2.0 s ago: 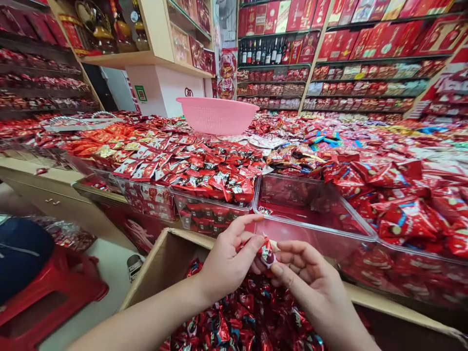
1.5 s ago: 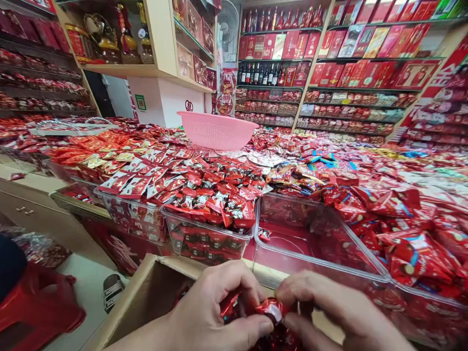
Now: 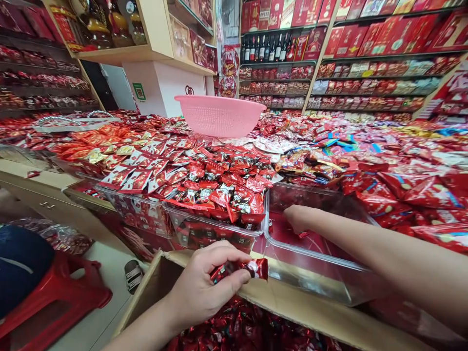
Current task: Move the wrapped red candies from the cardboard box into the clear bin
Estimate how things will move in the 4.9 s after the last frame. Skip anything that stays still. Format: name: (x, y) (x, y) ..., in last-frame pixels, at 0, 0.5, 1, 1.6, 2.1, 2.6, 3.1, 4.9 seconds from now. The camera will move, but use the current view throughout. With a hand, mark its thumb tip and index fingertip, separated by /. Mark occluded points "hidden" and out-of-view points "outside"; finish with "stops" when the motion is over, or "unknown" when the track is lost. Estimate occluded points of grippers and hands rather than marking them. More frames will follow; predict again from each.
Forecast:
red wrapped candy: (301, 233) (325, 242) stops
red wrapped candy: (255, 268) (257, 267) (297, 200) hidden hidden hidden hidden hidden
red wrapped candy: (222, 272) (222, 270) (233, 239) (238, 290) (236, 281) (235, 271) (284, 291) hidden
left hand: (246, 273)/(255, 266) (243, 269)/(252, 259) (265, 242)/(263, 221) (257, 288)/(272, 291) (259, 292)/(270, 292) (228, 298)/(259, 258) (295, 307)/(288, 258) (273, 316)/(286, 320)

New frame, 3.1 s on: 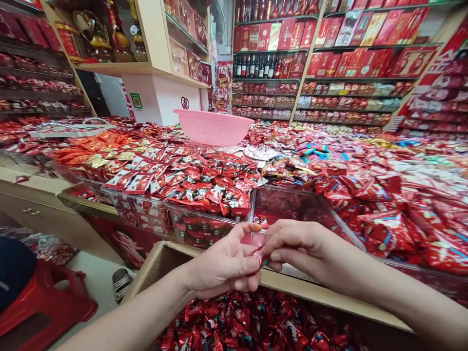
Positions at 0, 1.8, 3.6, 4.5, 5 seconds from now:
left hand: (265, 262)/(264, 236) (254, 279)/(264, 284) (249, 288)/(262, 295) (249, 285)/(257, 289) unknown
right hand: (270, 258)/(263, 266) (281, 226)/(291, 230) unknown

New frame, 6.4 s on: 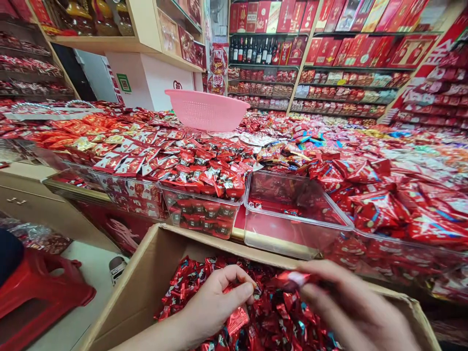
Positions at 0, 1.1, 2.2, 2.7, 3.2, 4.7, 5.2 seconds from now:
red wrapped candy: (290, 281) (262, 189) hidden hidden hidden hidden hidden
red wrapped candy: (237, 320) hidden (286, 197) hidden hidden hidden hidden
red wrapped candy: hidden hidden (218, 240) (214, 244) (215, 238) (260, 265) (287, 195)
right hand: (302, 281)/(293, 263) (269, 196)/(265, 200) (284, 185)/(285, 191) (263, 195)/(266, 195) (269, 189)/(270, 189) (274, 290)/(268, 275) (294, 194)/(293, 197)

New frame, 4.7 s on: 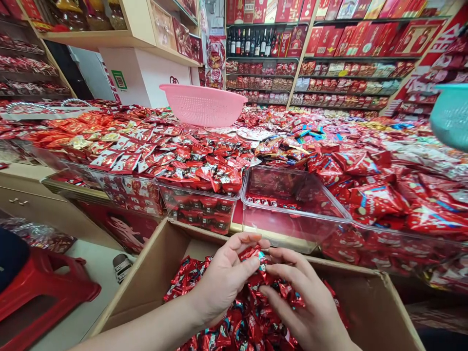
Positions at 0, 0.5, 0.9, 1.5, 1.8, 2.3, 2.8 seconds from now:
red wrapped candy: (256, 259) (284, 190) (281, 195) (278, 199) (277, 201) (274, 199) hidden
left hand: (263, 257)/(262, 239) (234, 244)/(242, 237) (226, 248)/(236, 245) (228, 246)/(237, 244) (228, 245)/(237, 243) (227, 244)/(236, 244) (229, 243)/(234, 239)
right hand: (270, 284)/(264, 270) (291, 189)/(290, 191) (280, 200)/(279, 201) (281, 208)/(277, 208) (284, 209)/(281, 211) (282, 209)/(273, 200) (271, 209)/(255, 198)

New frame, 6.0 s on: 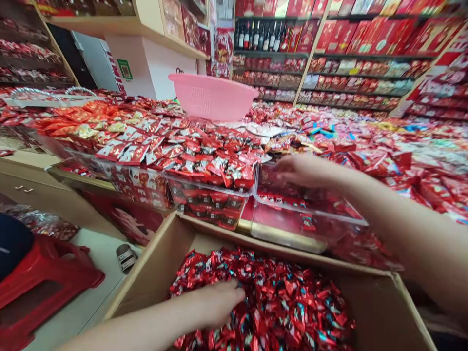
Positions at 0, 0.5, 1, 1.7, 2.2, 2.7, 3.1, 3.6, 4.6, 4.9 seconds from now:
red wrapped candy: hidden (265, 290) (276, 290) (324, 197) hidden hidden hidden hidden hidden hidden
red and blue wrapped candy: hidden hidden hidden hidden hidden hidden hidden hidden (260, 306) (275, 276)
red and blue wrapped candy: hidden hidden hidden hidden hidden hidden hidden hidden (254, 332) (262, 325)
left hand: (229, 327)/(242, 311) (270, 315)/(271, 272) (274, 289)/(273, 289) (244, 332)/(253, 316) unknown
right hand: (280, 182)/(276, 178) (272, 305)/(266, 290) (283, 295)/(274, 270) (331, 204)/(315, 194) (266, 206)/(260, 206) (267, 215)/(263, 216) (274, 188)/(271, 187) (267, 334)/(261, 342) (268, 314)/(274, 305) (282, 286)/(288, 283)

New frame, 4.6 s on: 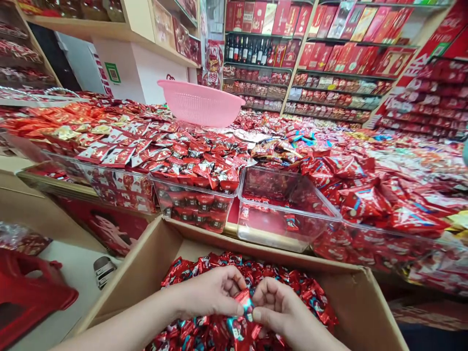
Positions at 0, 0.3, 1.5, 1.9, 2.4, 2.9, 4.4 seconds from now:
red and blue wrapped candy: (245, 303) (260, 273) hidden hidden hidden hidden hidden
red and blue wrapped candy: (238, 330) (246, 321) (243, 313) (241, 304) (239, 299) (241, 301) (223, 264)
left hand: (247, 314)/(246, 291) (252, 297)/(250, 279) (248, 296)/(242, 285) (244, 288)/(240, 279) (242, 279)/(238, 274) (245, 284)/(240, 278) (231, 246)/(232, 258)
right hand: (251, 310)/(259, 301) (265, 281)/(272, 278) unknown

